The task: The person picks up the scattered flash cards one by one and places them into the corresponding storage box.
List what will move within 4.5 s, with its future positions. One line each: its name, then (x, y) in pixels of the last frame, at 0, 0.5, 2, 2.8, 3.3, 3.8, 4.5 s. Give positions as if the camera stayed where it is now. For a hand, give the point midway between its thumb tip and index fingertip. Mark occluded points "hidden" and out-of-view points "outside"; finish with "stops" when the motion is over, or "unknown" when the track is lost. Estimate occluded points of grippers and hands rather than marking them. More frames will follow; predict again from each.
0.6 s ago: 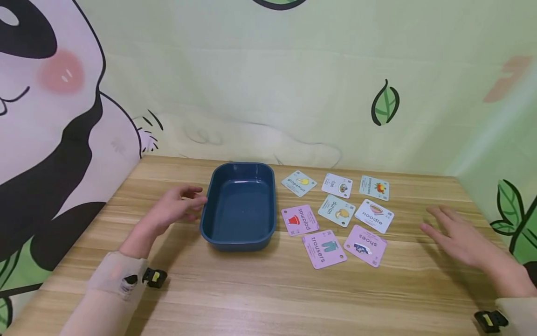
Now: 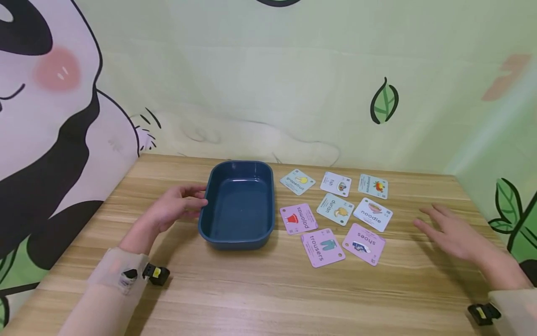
pale green pomegranate flash card: (373, 186) (373, 186) (373, 186) (375, 186) (383, 189) (389, 194) (391, 196)
right hand: (402, 210) (395, 208) (376, 190) (370, 191) (379, 194) (387, 192) (387, 196)

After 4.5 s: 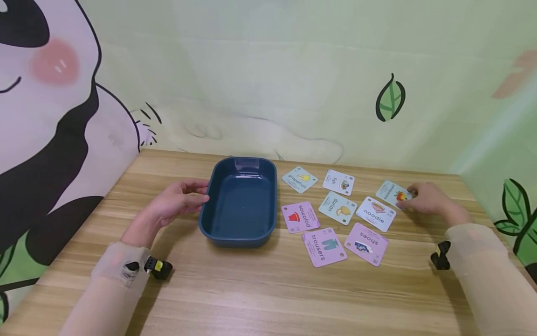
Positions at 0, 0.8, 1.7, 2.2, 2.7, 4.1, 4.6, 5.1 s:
pale green pomegranate flash card: (395, 195) (399, 196) (402, 190) (400, 184) (385, 181) (345, 187) (332, 190) (320, 193)
right hand: (390, 195) (395, 195) (404, 185) (403, 180) (387, 176) (349, 178) (338, 181) (328, 184)

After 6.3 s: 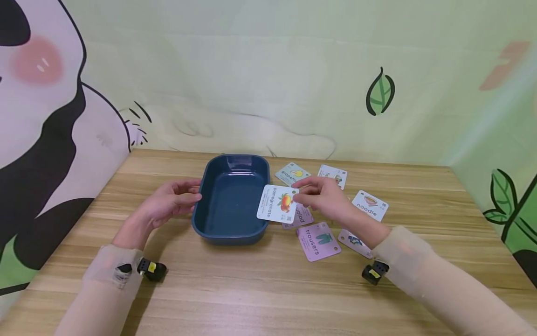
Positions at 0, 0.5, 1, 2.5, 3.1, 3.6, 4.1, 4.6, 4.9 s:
pale green pomegranate flash card: (278, 203) (267, 201) (258, 198) (239, 220) stops
right hand: (288, 191) (278, 189) (270, 187) (259, 203) (274, 197) (295, 194) (316, 191) (334, 193) (342, 193)

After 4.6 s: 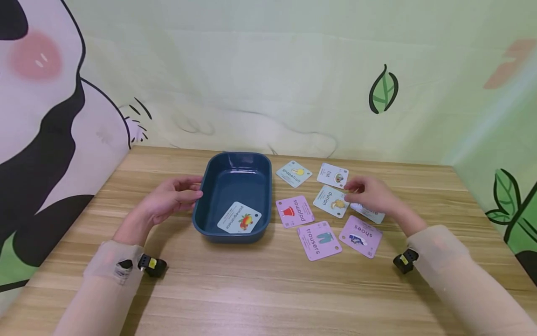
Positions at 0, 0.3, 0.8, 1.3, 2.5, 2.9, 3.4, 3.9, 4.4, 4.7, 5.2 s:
white noodle flash card: (369, 209) (369, 209) (369, 206) (369, 206) (373, 208) (375, 209) (374, 208) (375, 202) (366, 186) (357, 183) (341, 183)
right hand: (335, 192) (343, 192) (351, 197) (353, 199) (359, 193) (362, 192) (364, 192) (369, 185) (366, 173) (359, 171) (345, 172)

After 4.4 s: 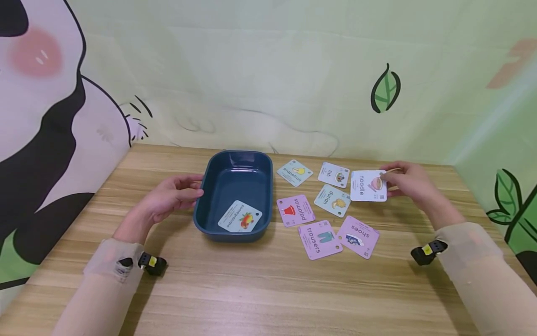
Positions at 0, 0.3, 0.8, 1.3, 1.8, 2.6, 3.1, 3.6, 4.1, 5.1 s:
white noodle flash card: (368, 186) (359, 182) (343, 182) (318, 191) (299, 197) (269, 201) (257, 200) (245, 204) (240, 215) (240, 220)
right hand: (367, 172) (360, 171) (346, 172) (324, 179) (307, 184) (280, 187) (269, 187) (257, 190) (247, 198) (248, 204)

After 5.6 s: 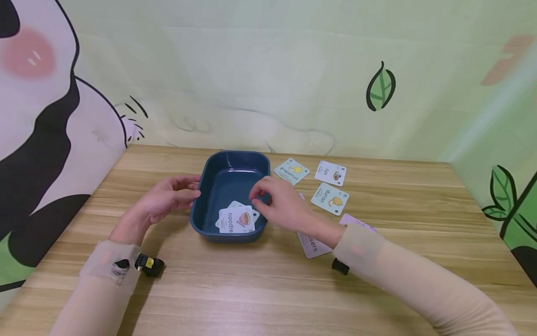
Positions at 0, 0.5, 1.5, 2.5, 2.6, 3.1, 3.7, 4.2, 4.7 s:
pale green durian flash card: (330, 199) (330, 199) (330, 199) (330, 199) (330, 199) (330, 199) (328, 197) (320, 192) (316, 189)
right hand: (250, 198) (273, 187) (319, 175) (325, 175) (325, 175) (328, 172) (330, 171) (334, 174) (338, 176)

